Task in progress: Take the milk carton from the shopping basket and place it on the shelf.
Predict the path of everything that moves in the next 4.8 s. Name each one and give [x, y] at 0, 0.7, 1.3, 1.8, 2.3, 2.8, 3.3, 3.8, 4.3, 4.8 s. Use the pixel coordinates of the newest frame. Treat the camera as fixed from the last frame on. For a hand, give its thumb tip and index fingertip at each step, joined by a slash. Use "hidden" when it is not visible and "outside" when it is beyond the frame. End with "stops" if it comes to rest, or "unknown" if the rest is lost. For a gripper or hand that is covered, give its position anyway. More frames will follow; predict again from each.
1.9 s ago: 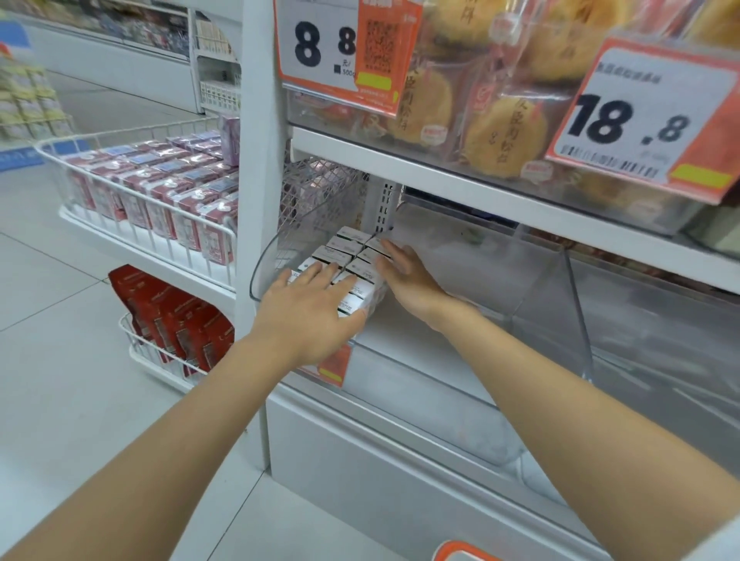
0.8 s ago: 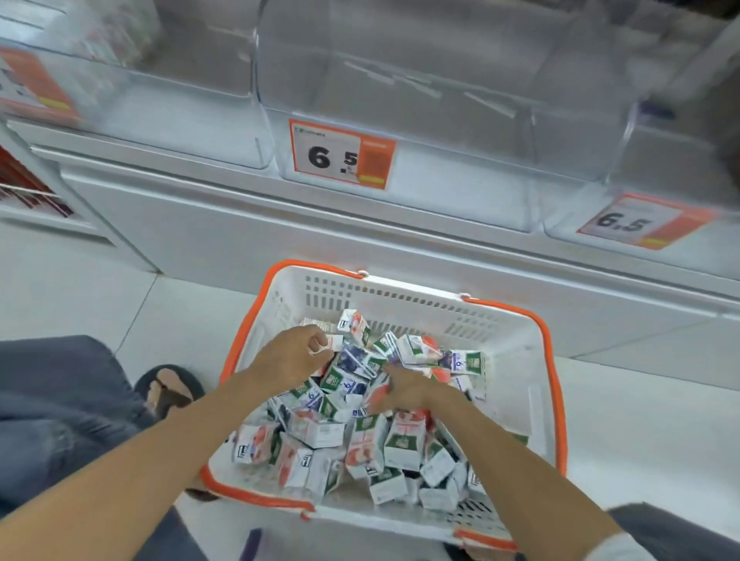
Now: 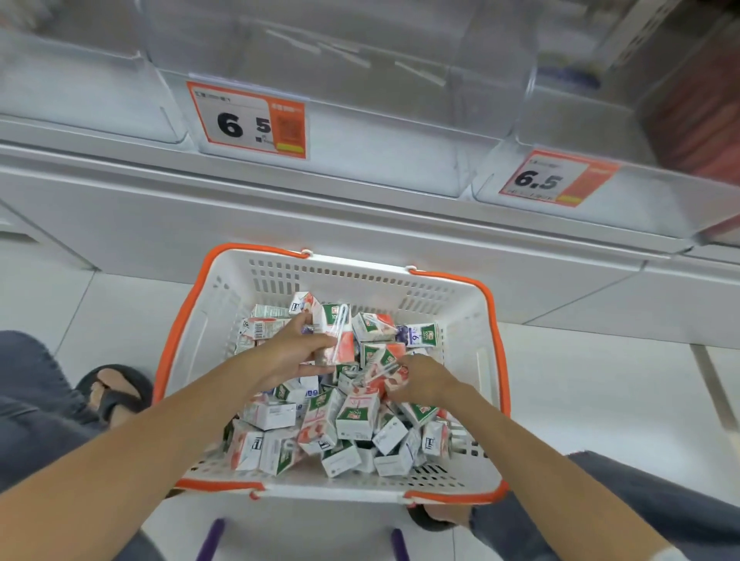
white and pink peach drink carton: [334, 333] [292, 280] outside outside outside stops
white and pink peach drink carton: hidden hidden hidden hidden hidden hidden [354, 379] [318, 342] [294, 320] [144, 180]
white and pink peach drink carton: hidden hidden hidden hidden hidden hidden hidden [379, 370] [345, 325] [172, 188]
left hand: [335, 345]/[321, 318] [299, 278]/[275, 256] outside outside outside [276, 330]/[268, 319] [307, 383]/[331, 342] [327, 342]/[323, 325] [308, 319]/[303, 308] [175, 232]/[185, 179]
right hand: [382, 396]/[391, 362] [297, 274]/[304, 248] outside outside outside [365, 380]/[368, 365] [348, 373]/[368, 389] [370, 390]/[387, 352] [344, 336]/[352, 308] [132, 198]/[137, 140]

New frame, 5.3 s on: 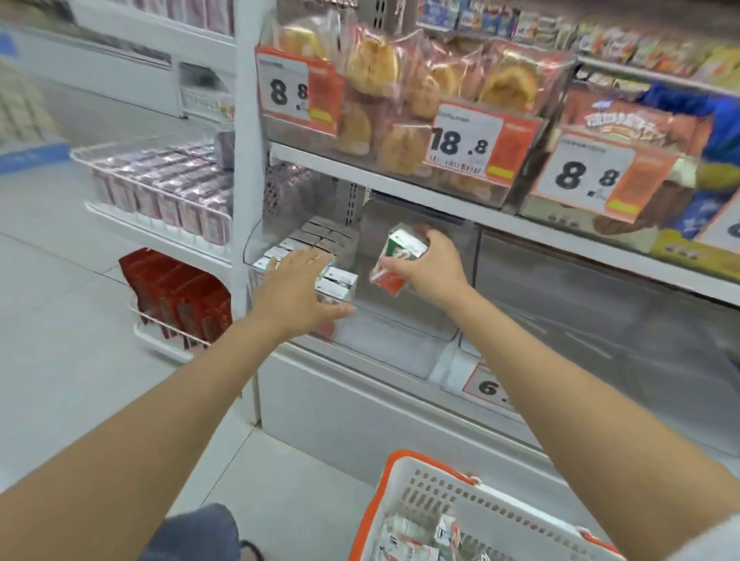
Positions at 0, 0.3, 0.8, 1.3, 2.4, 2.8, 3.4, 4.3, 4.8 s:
white and pink peach drink carton: [405, 249] [354, 263] [349, 271] [349, 271] hidden hidden hidden hidden hidden
white and pink peach drink carton: [395, 261] [350, 272] [344, 281] [344, 281] hidden hidden hidden hidden hidden
white and purple grape drink carton: hidden hidden hidden hidden outside outside [496, 520] [477, 345] [476, 358]
left hand: [356, 305]/[332, 251] [351, 321]/[331, 267] [354, 320]/[327, 262] [425, 472]/[403, 432] outside outside/[416, 551] outside/[488, 497] [484, 372]/[455, 295] [481, 375]/[457, 299]
right hand: [380, 263]/[406, 235] [340, 267]/[351, 256] [355, 268]/[369, 248] [476, 466]/[458, 446] outside outside [516, 525]/[511, 497] [488, 345]/[480, 345] [492, 348]/[493, 311]

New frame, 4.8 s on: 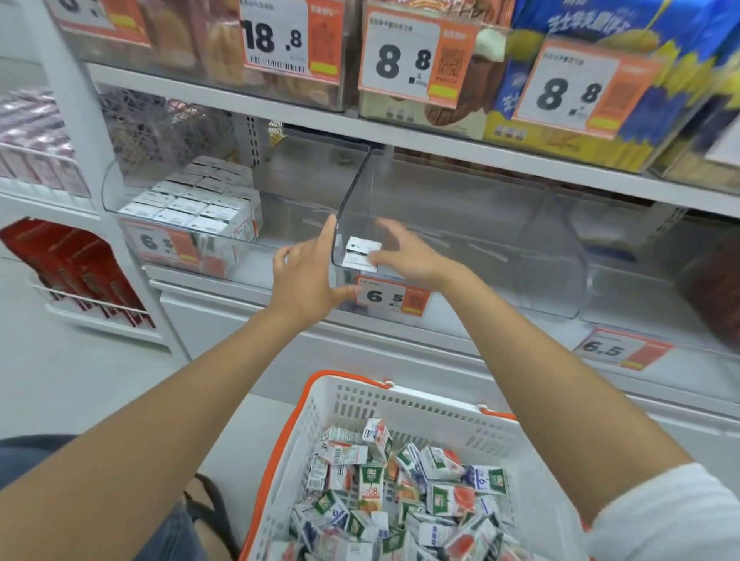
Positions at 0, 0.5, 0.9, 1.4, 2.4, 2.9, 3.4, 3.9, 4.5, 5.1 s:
white and pink peach drink carton: [451, 500] [451, 500] [449, 498] [408, 454] [374, 415] [248, 231] [266, 166] [250, 179] [235, 185] hidden
white and pink peach drink carton: [442, 463] [442, 463] [442, 463] [443, 456] [392, 409] [259, 218] [273, 157] [253, 171] [238, 176] hidden
left hand: [359, 284]/[327, 214] [371, 433]/[377, 411] [371, 458]/[373, 449] [412, 464]/[402, 455] [381, 451]/[379, 409] [262, 275]/[239, 200] [232, 231]/[219, 191] [227, 229]/[219, 190] [274, 291]/[257, 273] [375, 494]/[365, 482]
right hand: [369, 257]/[374, 223] [459, 470]/[455, 446] [459, 518]/[457, 493] [440, 473]/[444, 445] [385, 409]/[378, 364] [250, 251]/[262, 214] [261, 172]/[279, 155] [242, 184]/[266, 165] [287, 253]/[283, 249] [402, 533]/[409, 544]

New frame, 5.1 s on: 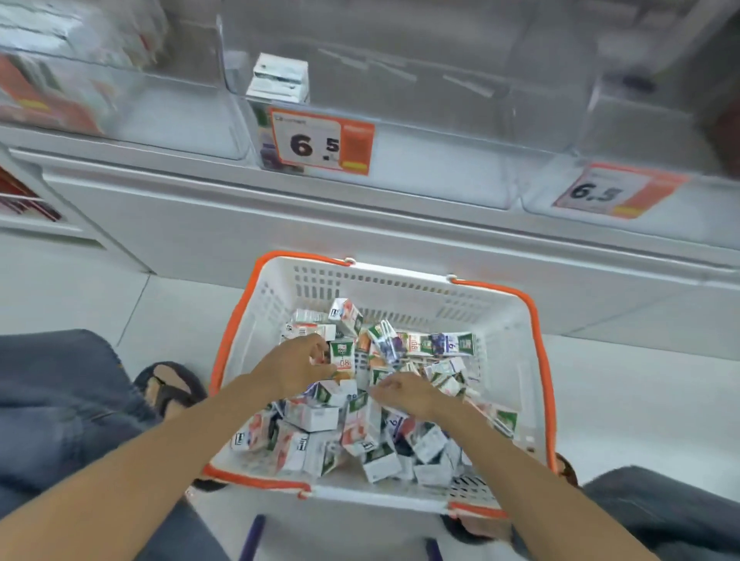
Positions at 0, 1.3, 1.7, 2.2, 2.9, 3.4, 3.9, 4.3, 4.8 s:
white and pink peach drink carton: [360, 421] [295, 293] [255, 258] outside [102, 64] [114, 84] stops
white and purple grape drink carton: hidden hidden hidden hidden hidden hidden [316, 405] [301, 349] [305, 321]
white and purple grape drink carton: hidden hidden hidden hidden hidden hidden hidden [345, 384] [337, 323]
left hand: [337, 368]/[328, 357] [291, 302]/[294, 280] [269, 291]/[272, 233] [88, 90]/outside [87, 124]/[7, 8] [281, 299]/[270, 267] [301, 359]/[294, 331] [317, 349]/[312, 334] [333, 313]/[316, 304]
right hand: [367, 397]/[376, 404] [327, 303]/[300, 258] [256, 254]/[234, 209] outside [77, 55]/[88, 19] [335, 303]/[328, 292] [321, 394]/[324, 385] [329, 376]/[340, 351] [349, 321]/[342, 292]

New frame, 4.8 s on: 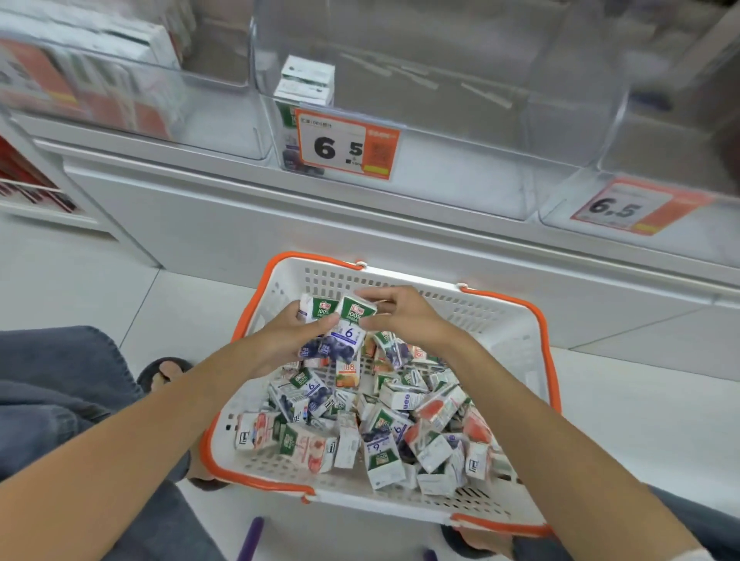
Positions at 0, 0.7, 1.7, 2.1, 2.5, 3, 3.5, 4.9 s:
white and purple grape drink carton: [316, 324] [353, 81] [320, 43] stops
white and purple grape drink carton: [348, 327] [382, 86] [313, 56] stops
white and purple grape drink carton: [393, 349] [393, 349] [393, 349] [393, 349] [392, 348] [380, 365] [345, 375] [352, 99]
left hand: [345, 318]/[327, 308] [368, 161]/[343, 48] [299, 124]/outside [334, 284]/[330, 237] [339, 356]/[339, 329] [394, 355]/[380, 351] [356, 373]/[344, 350] [318, 160]/[279, 57]
right hand: [360, 327]/[353, 297] [382, 103]/[376, 59] [324, 54]/[346, 11] [392, 292]/[379, 283] [385, 367]/[401, 358] [393, 373]/[385, 363] [403, 404]/[392, 371] [328, 99]/[324, 85]

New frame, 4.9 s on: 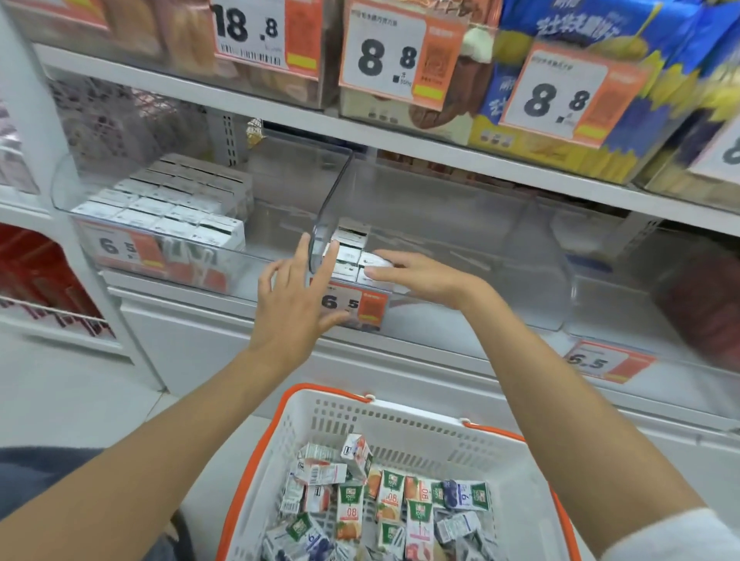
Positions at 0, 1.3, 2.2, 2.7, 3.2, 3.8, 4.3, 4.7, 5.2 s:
white and pink peach drink carton: [420, 529] [421, 536] [376, 521] [384, 466] [365, 407] [236, 222] [233, 200] [248, 209] [248, 209]
white and pink peach drink carton: hidden hidden outside [389, 475] [384, 419] [237, 239] [231, 210] [242, 218] [242, 218]
left hand: [348, 315]/[327, 246] [367, 516]/[357, 484] [373, 543]/[366, 516] [419, 497]/[390, 453] [386, 438]/[373, 394] [232, 291]/[214, 206] [226, 265]/[204, 205] [225, 264]/[200, 202] [266, 324]/[253, 308]
right hand: [362, 276]/[358, 265] [420, 536]/[425, 509] outside/[418, 530] [403, 471]/[398, 436] [403, 433]/[394, 384] [218, 253]/[234, 205] [222, 211]/[230, 197] [222, 218]/[249, 194] [298, 294]/[288, 277]

